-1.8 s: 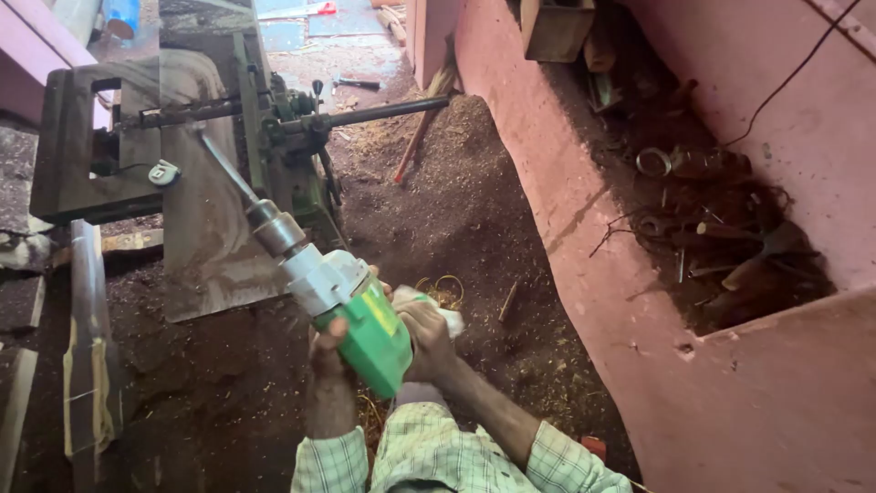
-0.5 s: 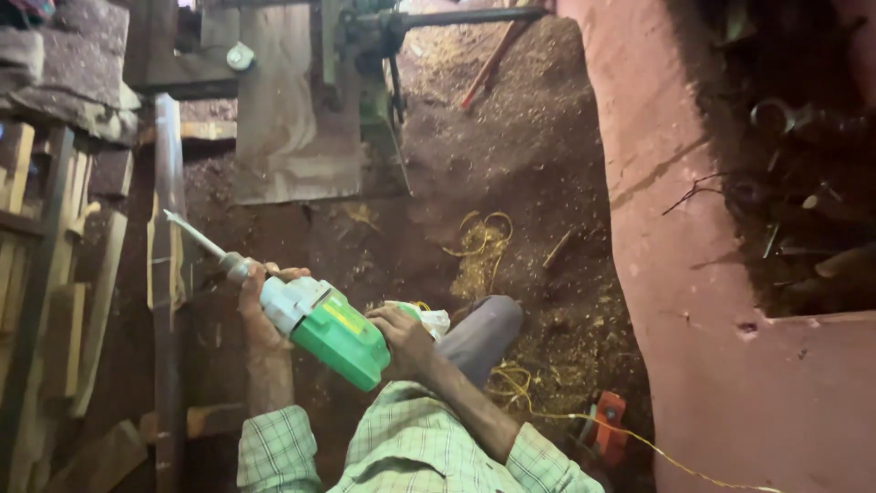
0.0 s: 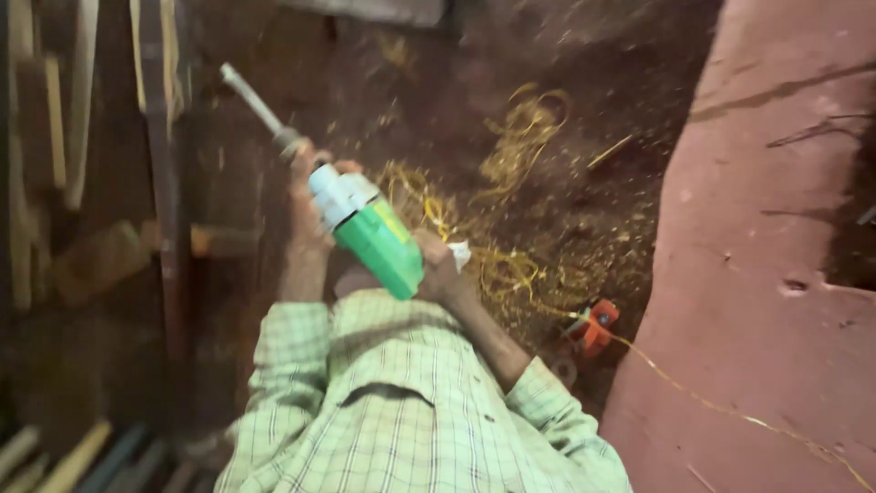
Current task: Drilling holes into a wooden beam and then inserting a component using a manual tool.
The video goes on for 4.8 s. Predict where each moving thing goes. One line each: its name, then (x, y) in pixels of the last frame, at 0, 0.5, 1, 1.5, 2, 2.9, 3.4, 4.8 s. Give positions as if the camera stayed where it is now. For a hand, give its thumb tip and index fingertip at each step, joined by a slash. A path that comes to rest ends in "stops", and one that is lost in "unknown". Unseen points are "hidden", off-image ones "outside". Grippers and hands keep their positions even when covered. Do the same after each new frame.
green electric drill: (361, 229) (247, 280) (211, 330) (162, 392) (89, 405) (160, 358) (217, 338) (186, 324)
left hand: (297, 148)/(319, 155) (182, 233)/(216, 236) (145, 273)/(181, 269) (130, 327)/(172, 323) (94, 332)/(111, 339) (145, 327)/(149, 328) (203, 323)/(178, 304) (120, 272)/(84, 248)
right hand: (388, 276)/(395, 249) (267, 333)/(276, 294) (235, 372)/(239, 339) (150, 452)/(180, 400) (60, 468)/(112, 408) (141, 380)/(155, 375) (202, 356)/(208, 351) (168, 339)/(178, 338)

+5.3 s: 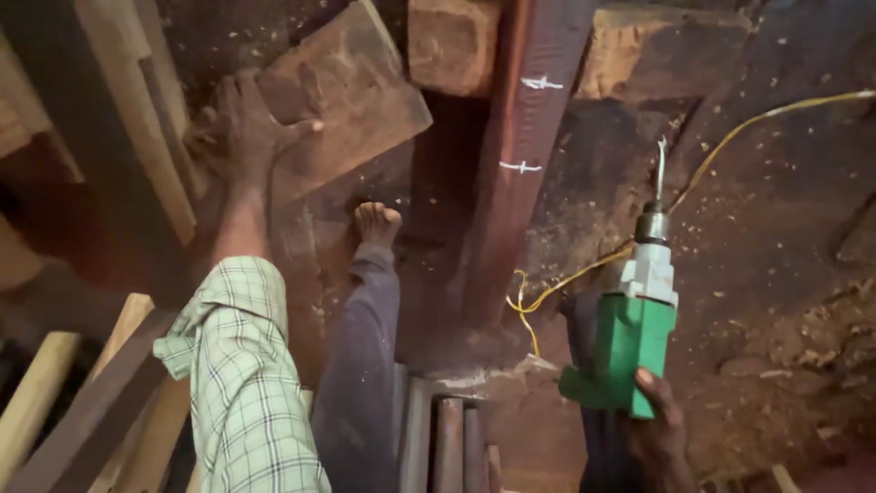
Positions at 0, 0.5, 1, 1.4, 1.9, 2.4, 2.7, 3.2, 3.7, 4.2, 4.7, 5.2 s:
green electric drill: (635, 323) (635, 318) (640, 299) (659, 300) (639, 298) (548, 344) (533, 346) (527, 341) (526, 342) (526, 343) (539, 347) (554, 282)
short flat wooden board: (312, 110) (341, 153) (299, 149) stops
left hand: (319, 134)/(257, 74) (321, 188)/(271, 154) (513, 38)/outside outside (491, 176)/(450, 149) (536, 250)/(552, 263) (534, 247)/(540, 270) (535, 248)/(525, 281) (536, 247)/(518, 281) (536, 248)/(515, 284) (540, 232)/(536, 265) (615, 382)/(551, 257)
right hand: (649, 377)/(625, 362) (648, 370)/(620, 347) (654, 353)/(617, 334) (672, 344)/(631, 318) (648, 339)/(614, 326) (578, 406)/(544, 363) (558, 404)/(522, 378) (559, 396)/(499, 374) (559, 396)/(500, 371) (563, 395)/(501, 369) (593, 476)/(516, 382) (534, 376)/(568, 310)

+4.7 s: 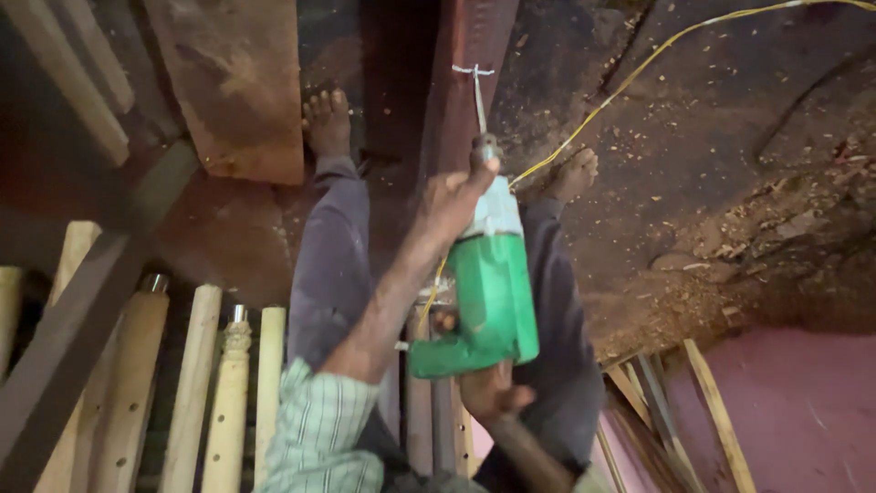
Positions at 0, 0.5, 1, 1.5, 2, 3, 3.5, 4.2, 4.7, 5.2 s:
green electric drill: (490, 271) (500, 217) (523, 213) (542, 197) (531, 194) (510, 174) (506, 179) (509, 180) (507, 178) (508, 171)
left hand: (492, 164)/(489, 195) (549, 300)/(497, 195) (564, 263)/(526, 174) (584, 241)/(540, 170) (574, 250)/(534, 167) (560, 230)/(520, 151) (559, 229)/(523, 150) (553, 233)/(527, 153) (555, 234)/(525, 153) (555, 224)/(528, 146)
right hand: (531, 373)/(470, 303) (482, 300)/(514, 240) (486, 285)/(502, 251) (510, 283)/(572, 221) (498, 270)/(530, 228) (483, 251)/(514, 216) (479, 248)/(506, 223) (472, 258)/(505, 229) (467, 249)/(502, 223) (472, 247)/(502, 219)

